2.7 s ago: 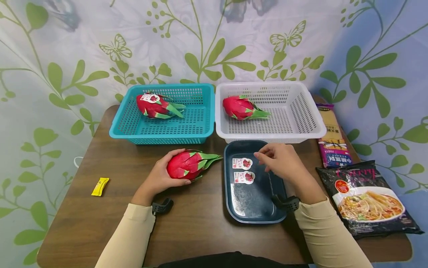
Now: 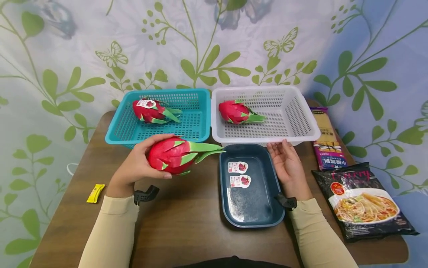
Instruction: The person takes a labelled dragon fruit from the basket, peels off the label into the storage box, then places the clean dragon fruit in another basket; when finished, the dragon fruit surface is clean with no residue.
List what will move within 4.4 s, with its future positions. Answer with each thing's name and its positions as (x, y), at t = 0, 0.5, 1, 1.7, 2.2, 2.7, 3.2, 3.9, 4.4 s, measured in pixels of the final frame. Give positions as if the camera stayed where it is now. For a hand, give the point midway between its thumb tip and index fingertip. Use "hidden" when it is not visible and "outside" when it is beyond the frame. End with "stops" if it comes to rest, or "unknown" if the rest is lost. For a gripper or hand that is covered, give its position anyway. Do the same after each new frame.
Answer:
red dragon fruit: (173, 156) (227, 118) (248, 121) (249, 128) (243, 131) stops
left hand: (174, 154) (228, 116) (249, 122) (243, 127) (236, 124) (186, 126) (140, 138) (140, 141) (143, 141)

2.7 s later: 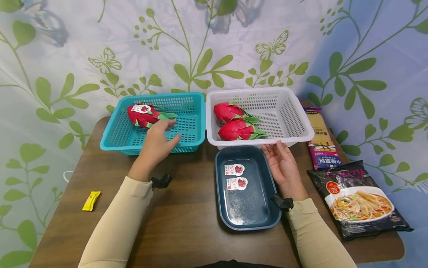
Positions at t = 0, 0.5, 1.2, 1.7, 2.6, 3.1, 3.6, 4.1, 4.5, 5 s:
left hand: (181, 129) (135, 143) (135, 146) stops
right hand: (280, 138) (281, 139) (280, 139) (280, 139) (282, 141) (281, 140) (210, 125) (170, 115) (166, 119) (163, 119)

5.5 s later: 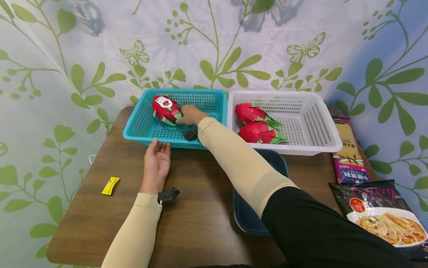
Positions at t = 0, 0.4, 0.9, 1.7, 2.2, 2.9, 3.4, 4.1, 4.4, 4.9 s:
red dragon fruit: (168, 110) (167, 110) (169, 110) (174, 115) (174, 124) (179, 152) (188, 169) (189, 177) stops
white fruit label sticker: (164, 102) (163, 103) (164, 100) (166, 108) (165, 116) (170, 145) (177, 164) (181, 173) (184, 175) (185, 172)
left hand: (158, 139) (158, 139) (157, 139) (157, 139) (156, 138) (158, 136) (157, 138) (159, 139) (169, 141) (184, 154)
right hand: (182, 119) (182, 117) (179, 108) (185, 108) (190, 117) (197, 142) (203, 160) (206, 170) stops

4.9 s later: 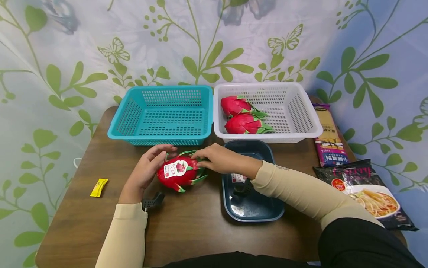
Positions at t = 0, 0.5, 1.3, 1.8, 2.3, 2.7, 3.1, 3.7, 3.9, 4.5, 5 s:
white fruit label sticker: (175, 169) (175, 169) (176, 169) (183, 177) (243, 185) (241, 192) stops
left hand: (172, 151) (180, 168) (181, 169) (181, 169) (181, 169) (181, 168) (181, 169) (181, 169) (181, 170) (181, 176) (173, 171)
right hand: (197, 164) (197, 164) (186, 167) (199, 173) (254, 180) (253, 189) (268, 149) (291, 135) stops

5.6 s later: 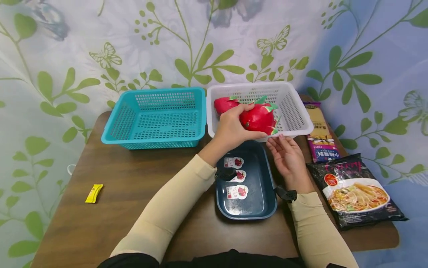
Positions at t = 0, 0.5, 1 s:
red dragon fruit: (258, 120) (279, 110) (281, 117)
left hand: (262, 118) (285, 107) (281, 120)

